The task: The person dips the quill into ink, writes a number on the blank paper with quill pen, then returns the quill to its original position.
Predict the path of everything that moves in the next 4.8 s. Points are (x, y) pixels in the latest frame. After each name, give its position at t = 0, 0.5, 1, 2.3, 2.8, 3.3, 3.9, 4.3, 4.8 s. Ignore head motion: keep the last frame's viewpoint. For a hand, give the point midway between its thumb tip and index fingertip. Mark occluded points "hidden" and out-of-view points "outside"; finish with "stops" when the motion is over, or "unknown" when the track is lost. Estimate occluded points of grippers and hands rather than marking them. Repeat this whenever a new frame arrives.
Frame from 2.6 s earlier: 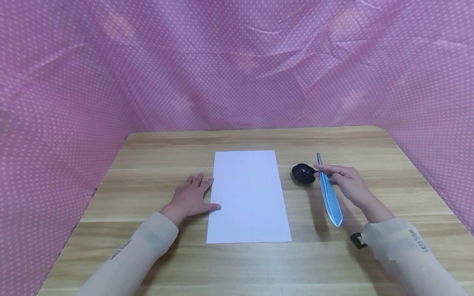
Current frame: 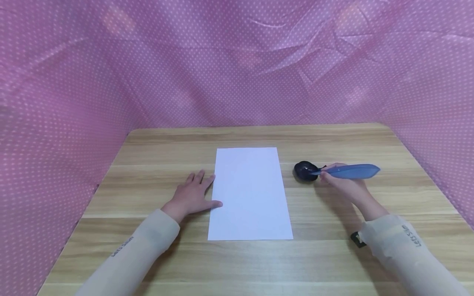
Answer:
blue feather quill pen: (344, 172) (346, 171) (348, 162) (293, 160) (289, 160) (287, 161) (283, 166) (282, 168) (281, 172)
right hand: (318, 172) (319, 171) (318, 160) (272, 162) (270, 164) (267, 165) (261, 171) (260, 174) (259, 179)

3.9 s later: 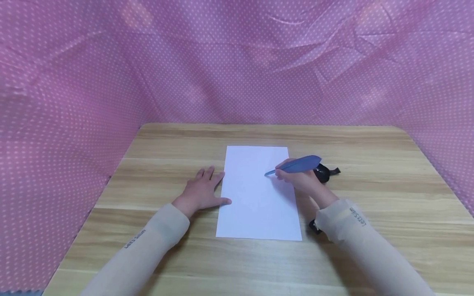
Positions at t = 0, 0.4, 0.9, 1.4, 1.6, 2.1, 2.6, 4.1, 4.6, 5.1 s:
blue feather quill pen: (295, 166) (293, 169) (293, 173) (294, 176) (294, 178) (298, 180) (304, 181) (315, 174) (312, 173) (309, 171)
right hand: (272, 171) (271, 173) (270, 178) (269, 183) (269, 185) (273, 189) (280, 191) (291, 182) (288, 180) (286, 178)

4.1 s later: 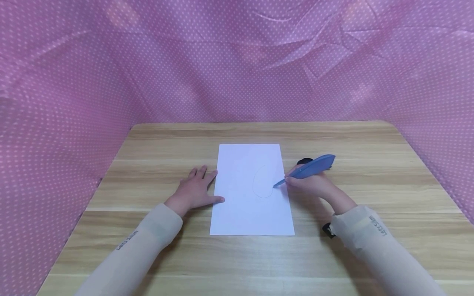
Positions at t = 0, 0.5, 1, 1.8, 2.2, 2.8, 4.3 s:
blue feather quill pen: (306, 170) (303, 169) (301, 167) (293, 166) (288, 167) (285, 169) (318, 149)
right hand: (283, 179) (280, 177) (278, 175) (270, 173) (266, 174) (261, 177) (288, 149)

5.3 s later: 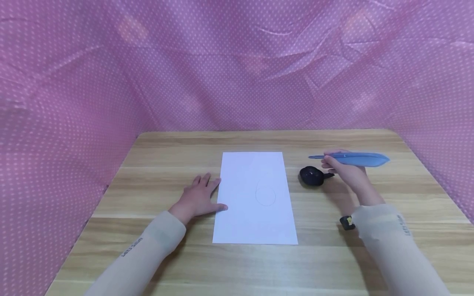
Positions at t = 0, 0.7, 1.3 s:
blue feather quill pen: (350, 159) (344, 182) (338, 199)
right hand: (321, 155) (328, 174) (329, 189)

